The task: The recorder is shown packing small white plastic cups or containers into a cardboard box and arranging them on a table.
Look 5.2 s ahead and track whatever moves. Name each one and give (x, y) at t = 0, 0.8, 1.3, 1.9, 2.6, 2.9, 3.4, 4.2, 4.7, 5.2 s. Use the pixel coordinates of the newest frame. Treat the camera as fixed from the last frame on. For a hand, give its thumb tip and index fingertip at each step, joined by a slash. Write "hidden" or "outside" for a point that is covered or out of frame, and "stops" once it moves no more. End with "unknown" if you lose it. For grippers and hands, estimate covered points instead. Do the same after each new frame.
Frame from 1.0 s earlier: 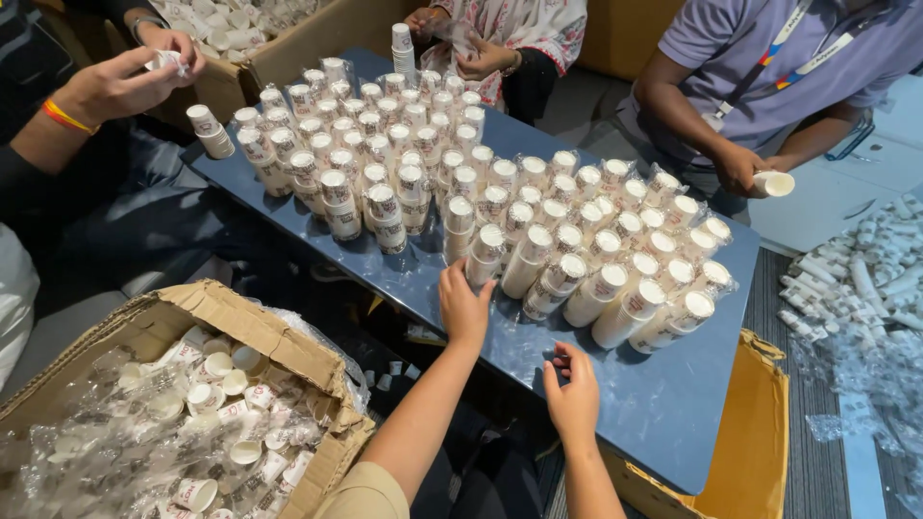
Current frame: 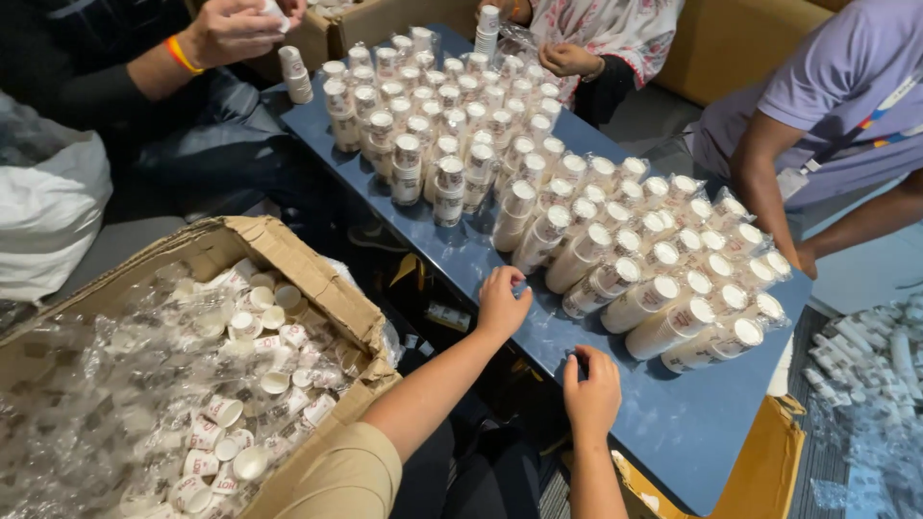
stack of small white cups: hidden hidden hidden hidden (312, 387) (306, 384) (307, 380) (331, 366) stops
crumpled clear plastic wrappers: (94, 411) (94, 411) (48, 431) (84, 438) stops
small white paper cup: hidden hidden (262, 312) (262, 312) (262, 312) (264, 304) (271, 368) hidden hidden hidden
left hand: (526, 291)/(517, 281) (294, 446)/(285, 409) (155, 360)/(110, 342) (248, 391)/(238, 372) (292, 324)/(298, 311) (285, 307)/(275, 304) (305, 363)/(318, 352) (313, 388)/(323, 370) (281, 356)/(280, 340) (270, 307)/(243, 269)
right hand: (572, 358)/(578, 349) (334, 361)/(332, 344) (303, 405)/(303, 388) (301, 410)/(301, 391) (307, 407)/(307, 370) (312, 403)/(310, 362) (313, 402)/(311, 359) (327, 373)/(341, 341) (321, 382)/(338, 345) (316, 391)/(331, 347)

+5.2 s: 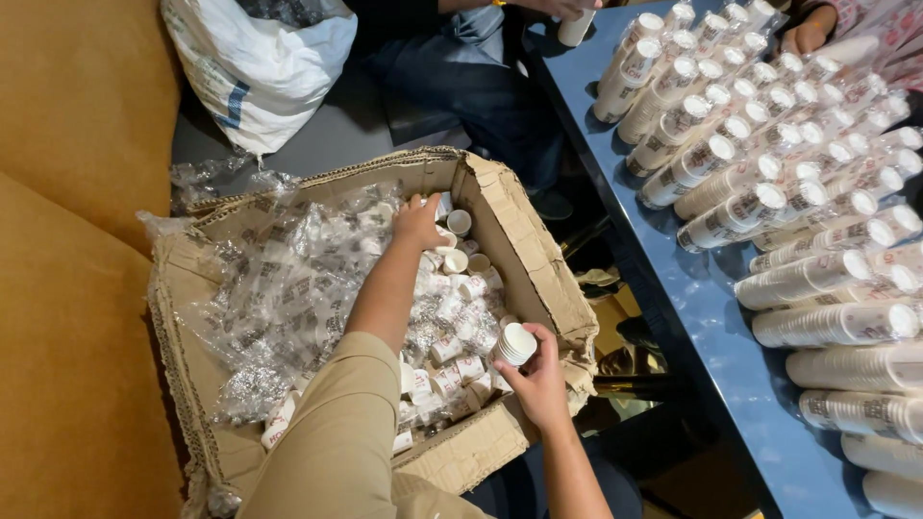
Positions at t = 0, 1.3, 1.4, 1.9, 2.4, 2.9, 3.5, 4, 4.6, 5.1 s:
stack of small white cups: (515, 346) (514, 350) (516, 347) (528, 340) (492, 354) (495, 352) (514, 347) (537, 341) (499, 343) (541, 353)
small white paper cup: hidden (468, 321) (474, 341) hidden hidden hidden hidden hidden hidden hidden
small white paper cup: hidden hidden hidden hidden (460, 317) (463, 311) (463, 306) (490, 307) (494, 308) hidden
left hand: (447, 243)/(436, 195) (465, 342)/(475, 298) (471, 363)/(477, 310) (514, 328)/(503, 305) (450, 305)/(448, 285) (480, 317)/(478, 305) (455, 312)/(453, 311) (497, 308)/(496, 304) (479, 291)/(480, 291) (502, 293)/(509, 293)
right hand: (497, 364)/(523, 327) (498, 367)/(524, 329) (502, 363)/(526, 328) (505, 358)/(541, 321) (486, 380)/(507, 330) (482, 378)/(507, 330) (496, 365)/(540, 327) (508, 358)/(551, 327) (487, 373)/(529, 323) (508, 366)/(558, 338)

